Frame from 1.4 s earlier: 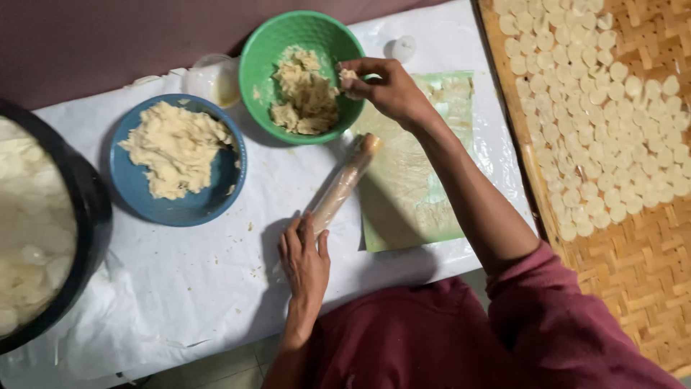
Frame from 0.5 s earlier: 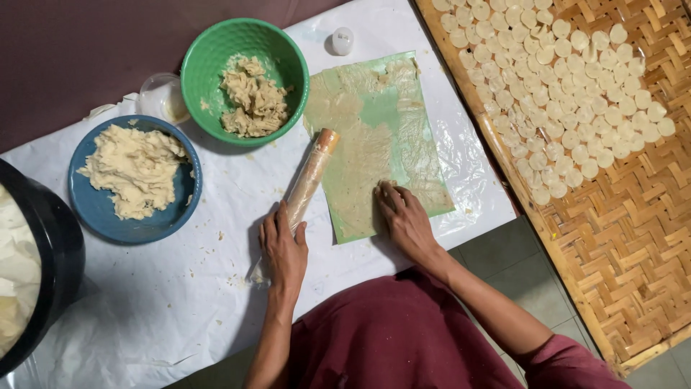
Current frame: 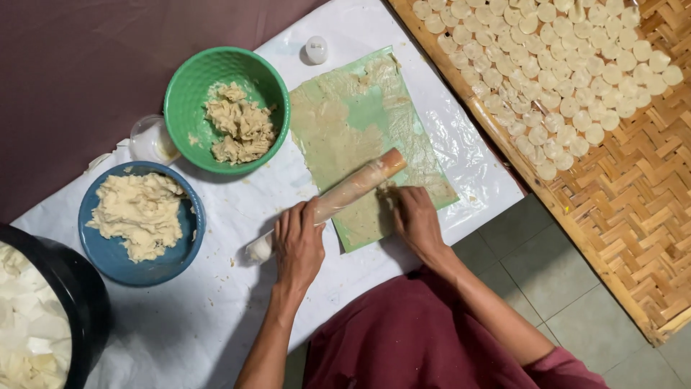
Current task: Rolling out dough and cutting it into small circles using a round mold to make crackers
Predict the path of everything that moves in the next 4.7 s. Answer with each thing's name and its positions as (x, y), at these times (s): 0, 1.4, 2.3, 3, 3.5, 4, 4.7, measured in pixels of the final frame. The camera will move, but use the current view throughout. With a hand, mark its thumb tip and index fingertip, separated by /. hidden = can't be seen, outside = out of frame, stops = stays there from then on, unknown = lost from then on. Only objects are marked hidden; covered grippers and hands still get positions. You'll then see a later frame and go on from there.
plastic-wrapped wooden rolling pin: (326, 205) (362, 171) (360, 166) (363, 225) (341, 219) (323, 228) (277, 237)
left hand: (324, 222)/(316, 198) (373, 140)/(348, 111) (365, 124)/(340, 97) (367, 236)/(354, 218) (350, 230)/(348, 205) (330, 237)/(318, 218) (286, 254)/(273, 251)
right hand: (394, 209)/(389, 193) (376, 161)/(395, 132) (505, 154)/(502, 146) (458, 215)/(451, 201) (407, 221)/(405, 187) (389, 209)/(382, 207) (275, 133)/(256, 121)

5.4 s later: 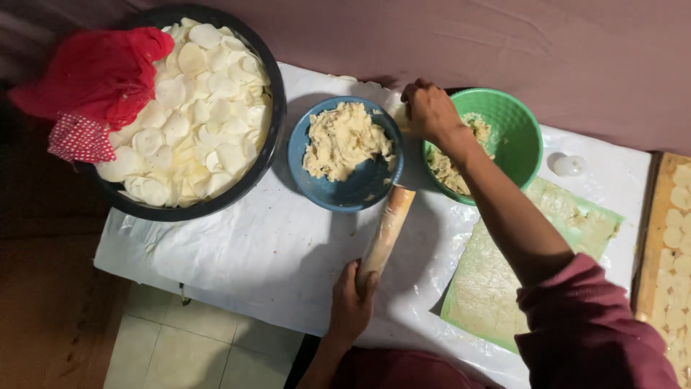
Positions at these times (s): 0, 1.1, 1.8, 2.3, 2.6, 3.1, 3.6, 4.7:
plastic-wrapped wooden rolling pin: (375, 261) (432, 305) (489, 268) (495, 279) (489, 283) (494, 284) (495, 280) (505, 270)
green plastic sheet spread with dough: (529, 265) (529, 265) (526, 257) (532, 269) (532, 269) (528, 263) (527, 250) (525, 264)
left hand: (376, 278)/(367, 264) (448, 322)/(436, 310) (497, 291)/(489, 263) (496, 295)/(509, 271) (514, 302)/(517, 276) (520, 295)/(510, 261) (522, 302)/(514, 266) (492, 258)/(489, 234)
right hand: (408, 108)/(408, 101) (511, 240)/(515, 240) (569, 341)/(578, 330) (582, 287)/(594, 281) (547, 290)/(566, 266) (539, 286)/(567, 261) (538, 297)/(567, 271) (530, 239)/(566, 212)

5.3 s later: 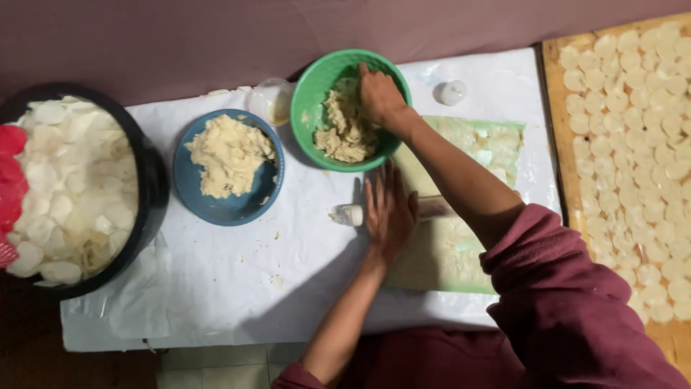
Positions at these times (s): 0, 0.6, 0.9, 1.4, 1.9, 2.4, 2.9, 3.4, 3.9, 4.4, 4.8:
plastic-wrapped wooden rolling pin: (416, 210) (428, 208) (428, 208) (428, 208) (428, 208) (422, 191) (442, 176) (466, 194) (467, 185) (456, 199) (462, 205)
small lump of dough: hidden (423, 189) (426, 197) (518, 200) (601, 270) (578, 221) (551, 218) (552, 221) (539, 227) stops
small oblong scrap of dough: hidden (411, 186) (409, 198) (392, 184) (380, 188) (407, 199) stops
left hand: (413, 194)/(397, 171) (408, 196)/(409, 174) (403, 191)/(405, 179) (379, 182)/(370, 172) (376, 203)/(371, 189) (422, 215)/(405, 197) (445, 208)/(433, 177) (461, 207)/(476, 185) (458, 201)/(473, 176) (460, 179)/(449, 159) (464, 182)/(451, 152)
right hand: (363, 94)/(365, 81) (406, 187)/(411, 176) (410, 188)/(407, 183) (490, 182)/(481, 191) (550, 249)/(557, 239) (517, 200)/(530, 190) (488, 205)/(489, 199) (485, 216)/(482, 212) (504, 237)/(498, 223) (489, 174)/(500, 143) (497, 184)/(514, 155)

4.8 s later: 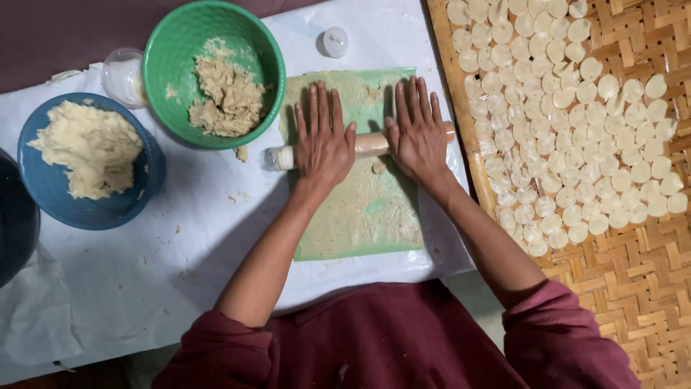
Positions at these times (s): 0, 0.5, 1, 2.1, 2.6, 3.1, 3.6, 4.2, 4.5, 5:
plastic-wrapped wooden rolling pin: (361, 146) (364, 165) (368, 151) (363, 143) (360, 158) (365, 184) (365, 174) (369, 192) (369, 185) (372, 221)
left hand: (354, 121)/(334, 89) (358, 178)/(354, 151) (377, 153)/(367, 113) (359, 121)/(340, 79) (362, 127)/(343, 95) (360, 199)/(348, 168) (349, 131)/(325, 99) (351, 170)/(330, 139) (354, 158)/(332, 128) (363, 233)/(343, 204)
right hand: (385, 117)/(398, 82) (391, 172)/(406, 144) (394, 148)/(419, 117) (389, 128)/(412, 88) (387, 126)/(401, 104) (389, 205)/(402, 173) (387, 136)/(405, 104) (391, 176)/(404, 142) (388, 167)/(403, 133) (394, 235)/(406, 203)

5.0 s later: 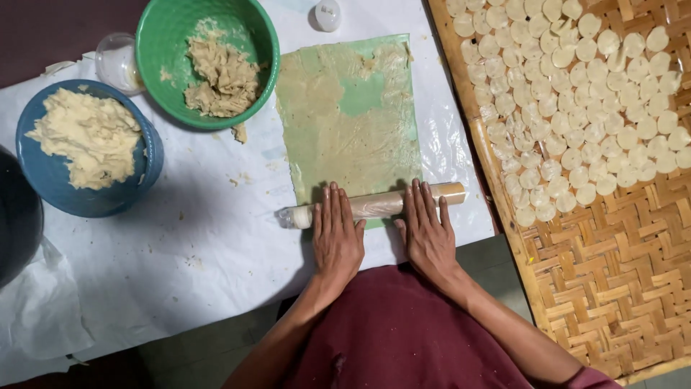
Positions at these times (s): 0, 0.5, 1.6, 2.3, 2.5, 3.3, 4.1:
plastic-wrapped wooden rolling pin: (374, 205) (371, 180) (367, 173) (368, 164) (370, 164) (372, 172) (364, 162)
left hand: (364, 217)/(344, 189) (362, 160)/(335, 132) (356, 152)/(339, 130) (351, 131)/(333, 111) (351, 131)/(334, 112) (359, 155)/(339, 131) (355, 130)/(325, 102)
right hand: (396, 218)/(407, 185) (388, 164)/(403, 127) (427, 176)/(428, 165) (380, 183)/(384, 180) (385, 188)/(383, 185) (391, 207)/(381, 191) (404, 190)/(403, 175)

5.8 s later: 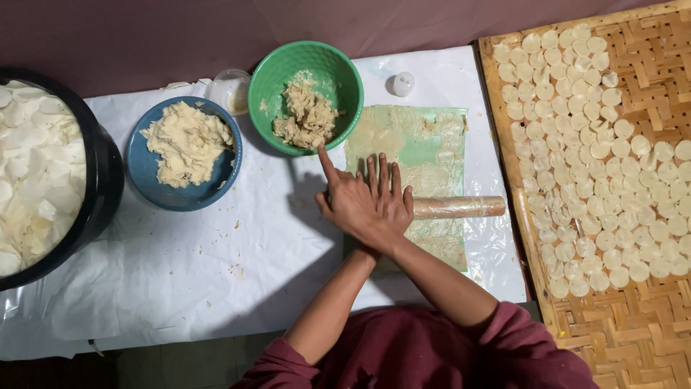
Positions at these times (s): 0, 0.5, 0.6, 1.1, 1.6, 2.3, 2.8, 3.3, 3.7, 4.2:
plastic-wrapped wooden rolling pin: (423, 209) (419, 207) (420, 203) (417, 206) (419, 206) (412, 203) (419, 220) (419, 234) (419, 247) (421, 244)
left hand: (409, 186)/(394, 162) (406, 185)/(392, 161) (405, 185)/(391, 162) (404, 184)/(390, 160) (406, 187)/(390, 161) (402, 175)/(385, 151) (410, 201)/(397, 179) (416, 238)/(404, 210) (420, 261)/(402, 233) (419, 250)/(402, 221)
right hand: (334, 196)/(334, 153) (323, 187)/(320, 145) (325, 186)/(322, 138) (348, 182)/(341, 145) (313, 188)/(310, 176) (438, 245)/(442, 234) (429, 253)/(423, 245) (456, 247)/(457, 227) (445, 254)/(456, 235) (442, 238)/(458, 212)

